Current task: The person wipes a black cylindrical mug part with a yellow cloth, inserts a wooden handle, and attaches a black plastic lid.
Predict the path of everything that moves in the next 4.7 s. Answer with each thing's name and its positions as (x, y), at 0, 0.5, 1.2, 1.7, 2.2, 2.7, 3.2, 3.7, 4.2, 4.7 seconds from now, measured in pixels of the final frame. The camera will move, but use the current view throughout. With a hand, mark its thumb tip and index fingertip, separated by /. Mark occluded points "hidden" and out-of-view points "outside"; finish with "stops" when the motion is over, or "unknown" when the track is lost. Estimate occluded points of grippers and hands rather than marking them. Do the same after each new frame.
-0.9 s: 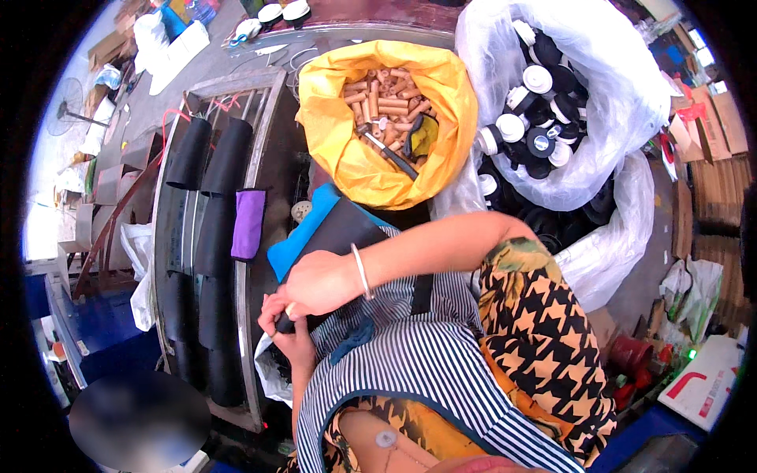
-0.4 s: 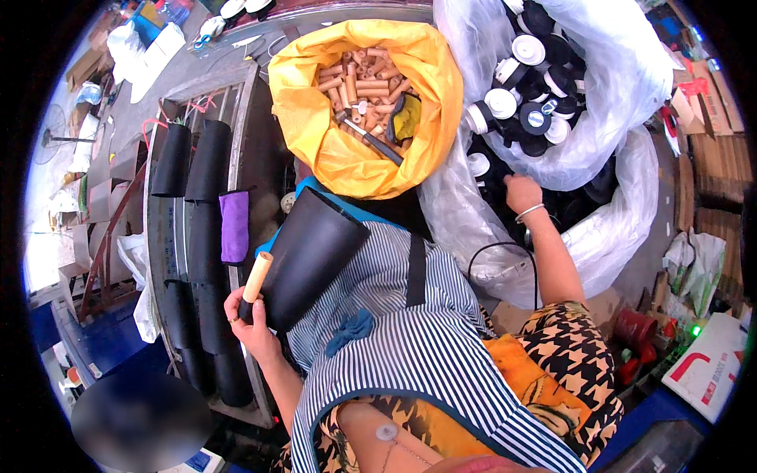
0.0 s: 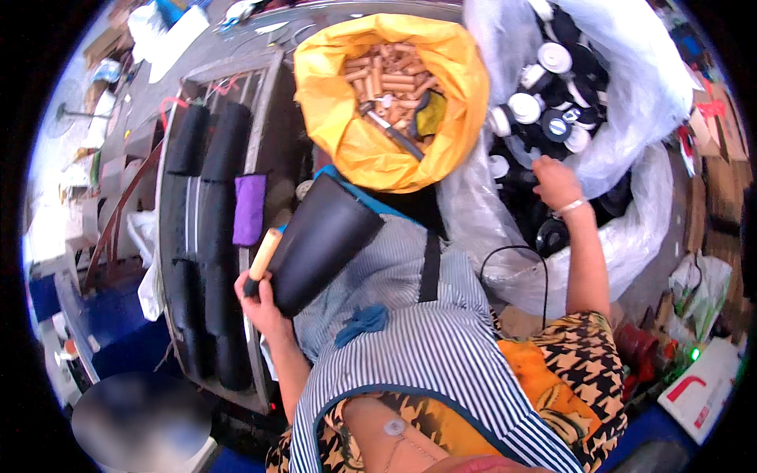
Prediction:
black jug with wooden handle: (322, 242) (264, 286) (287, 292) (303, 294) (320, 265) (372, 270) (315, 235) (255, 240) (128, 387) (115, 398)
black round base disc: hidden (383, 223) (353, 217) (352, 236) (351, 194) hidden hidden hidden hidden hidden
black and white screw lid: (498, 168) (498, 168) (498, 168) (498, 168) (498, 168) (498, 168) (495, 169) (420, 183) (239, 269) (209, 298)
left hand: (264, 279)/(251, 270) (234, 322)/(224, 316) (241, 308)/(239, 294) (237, 282)/(243, 279) (223, 299)/(222, 283) (348, 330)/(353, 327) (303, 296)/(305, 285) (297, 246)/(314, 232) (277, 257)/(298, 240) (276, 252)/(293, 239)
right hand: (534, 184)/(533, 173) (392, 238)/(382, 214) (381, 244)/(360, 208) (384, 271)/(356, 229) (372, 224)/(347, 184) (381, 177)/(371, 188) (496, 181)/(497, 155) (438, 189)/(431, 146) (322, 245)/(289, 171) (333, 204)/(289, 229)

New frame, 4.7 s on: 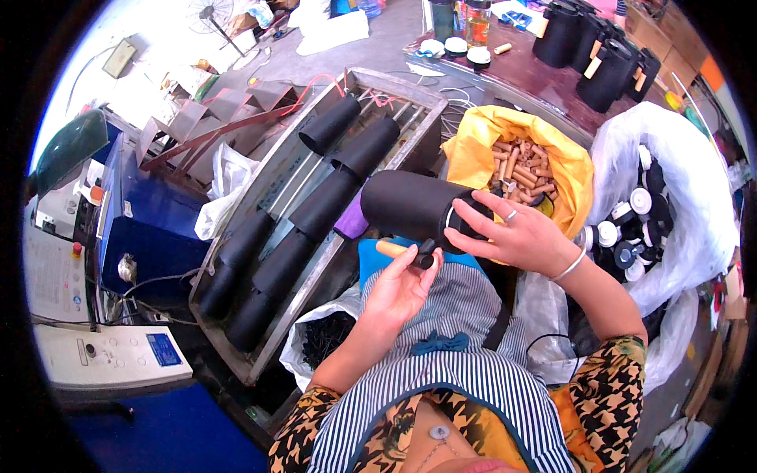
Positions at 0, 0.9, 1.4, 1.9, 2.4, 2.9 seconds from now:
black jug with wooden handle: (414, 207) (410, 194) (505, 130) (606, 93) (602, 67) (595, 59)
black and white screw lid: (468, 221) (471, 210) (410, 78) (622, 72) (619, 43) (612, 35)
left hand: (411, 247)/(426, 246) (409, 251)/(408, 247) (450, 234)/(430, 196) (407, 259)/(403, 248) (400, 256)/(393, 251) (403, 255)/(396, 249)
right hand: (488, 233)/(456, 231) (452, 244)/(477, 200) (475, 222)/(464, 210) (602, 91)/(609, 107) (597, 85)/(605, 93) (426, 236)/(414, 225)

